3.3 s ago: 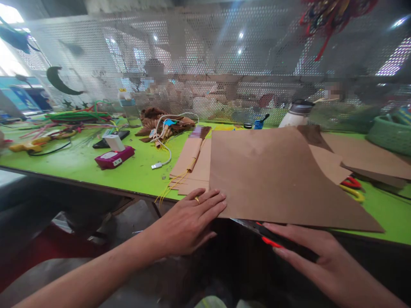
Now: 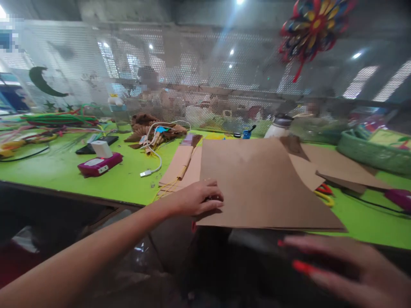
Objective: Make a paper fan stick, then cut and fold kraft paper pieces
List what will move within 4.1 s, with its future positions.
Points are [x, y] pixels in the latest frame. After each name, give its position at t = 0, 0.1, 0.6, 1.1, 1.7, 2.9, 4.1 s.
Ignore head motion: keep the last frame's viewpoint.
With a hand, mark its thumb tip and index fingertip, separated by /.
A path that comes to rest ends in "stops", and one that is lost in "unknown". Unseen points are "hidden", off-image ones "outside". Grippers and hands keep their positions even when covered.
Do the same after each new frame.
red and black utility knife: hidden [312, 194] [329, 184] [335, 189] stops
kraft paper strip: [266, 214] [264, 212] [264, 209] [262, 209] [253, 145] [238, 168] [239, 153]
large kraft paper sheet: [252, 180] [249, 178] [255, 176] [249, 192] stops
left hand: [223, 207]/[224, 205] [224, 209]/[223, 204] [227, 218]/[227, 201] [225, 211]/[225, 193] [206, 126]/[206, 130] [232, 141]/[243, 141] [227, 134]/[241, 137]

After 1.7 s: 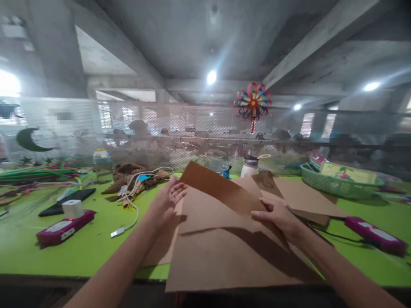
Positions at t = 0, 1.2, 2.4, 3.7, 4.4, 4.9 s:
kraft paper strip: [225, 192] [214, 216] [214, 200] [214, 204] [214, 204] [219, 189]
left hand: [183, 180]/[184, 182] [208, 190]/[217, 188] [202, 184]/[214, 186] [210, 187]/[216, 189] [212, 190]/[216, 192] [226, 210]/[228, 206]
right hand: [253, 213]/[249, 206] [229, 203]/[221, 190] [219, 207]/[216, 213] [219, 209]/[215, 210] [219, 214]/[218, 215] [224, 205]/[222, 205]

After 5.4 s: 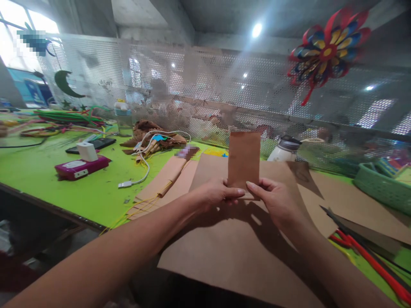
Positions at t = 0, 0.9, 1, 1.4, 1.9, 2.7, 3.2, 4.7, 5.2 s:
red and black utility knife: [363, 247] [363, 247] [363, 247] [363, 247] [363, 247] [363, 247] [363, 247] hidden [391, 241]
kraft paper strip: [244, 163] [238, 157] [237, 157] [237, 157] [235, 158] [238, 166] [237, 168] [234, 197] [238, 208]
left hand: [246, 194]/[243, 198] [244, 185]/[237, 194] [244, 184]/[235, 193] [245, 183]/[237, 191] [242, 180]/[234, 190] [246, 190]/[242, 192] [242, 194]/[241, 198] [240, 185]/[243, 180] [250, 196]/[250, 187]
right hand: [247, 184]/[243, 184] [247, 184]/[243, 189] [244, 188]/[241, 191] [242, 187]/[243, 188] [246, 184]/[251, 189] [245, 184]/[249, 193] [243, 185]/[251, 196] unknown

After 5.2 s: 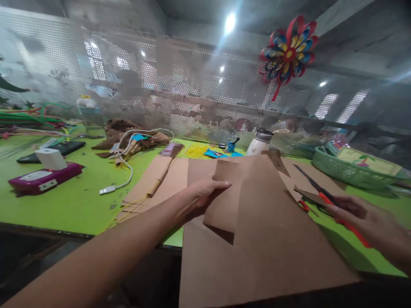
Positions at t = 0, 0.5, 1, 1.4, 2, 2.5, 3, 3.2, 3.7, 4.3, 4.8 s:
red and black utility knife: [331, 202] [288, 232] [286, 240] [298, 248] [311, 274] [320, 298] outside outside outside outside outside
kraft paper strip: [225, 197] [224, 194] [224, 193] [236, 198] [260, 233] [260, 243] stops
left hand: [234, 184]/[233, 177] [232, 182]/[232, 174] [232, 182]/[232, 175] [244, 188]/[240, 181] [256, 209]/[263, 202] [260, 231]/[268, 234] [257, 230]/[261, 230] stops
right hand: [328, 205]/[325, 201] [305, 247]/[290, 232] [299, 258]/[284, 235] [310, 264]/[289, 240] [329, 289]/[302, 259] outside/[317, 285] outside/[319, 299] outside outside/[318, 304] outside outside

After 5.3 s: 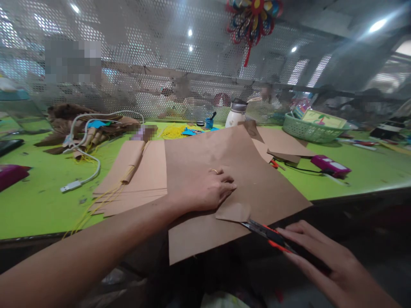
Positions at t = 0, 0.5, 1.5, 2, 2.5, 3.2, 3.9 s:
red and black utility knife: [280, 241] [283, 246] [278, 234] [274, 236] [273, 240] [262, 235] [265, 239]
left hand: [233, 193]/[237, 192] [234, 191]/[235, 192] [229, 202]/[230, 194] [229, 203]/[228, 196] [230, 204]/[224, 198] [229, 204]/[229, 196] [229, 203]/[232, 194]
right hand: [292, 259]/[276, 235] [297, 267]/[282, 242] [288, 250]/[270, 226] [291, 256]/[274, 231] [292, 261]/[275, 237] [285, 258]/[269, 232] [287, 262]/[270, 235]

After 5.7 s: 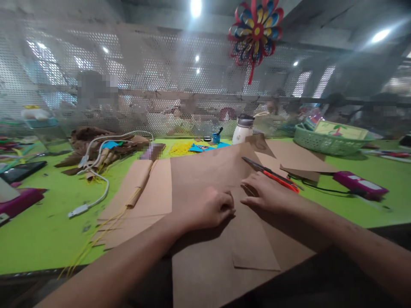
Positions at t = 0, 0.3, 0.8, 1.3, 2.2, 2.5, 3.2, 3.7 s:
kraft paper strip: [250, 233] [235, 225] [209, 185] [209, 181] [209, 178] [206, 177] [209, 175] [211, 175]
left hand: [235, 211]/[234, 216] [226, 192]/[224, 185] [207, 163]/[212, 167] [205, 163]/[211, 166] [207, 162]/[217, 166] [206, 161]/[215, 165] [207, 168]/[208, 168] [208, 170]/[211, 169]
right hand: [244, 197]/[245, 190] [245, 200]/[252, 196] [220, 151]/[221, 156] [212, 173]/[213, 177] [210, 172]/[213, 174] [212, 171]/[215, 176] [216, 169]/[221, 175] [217, 169]/[223, 174]

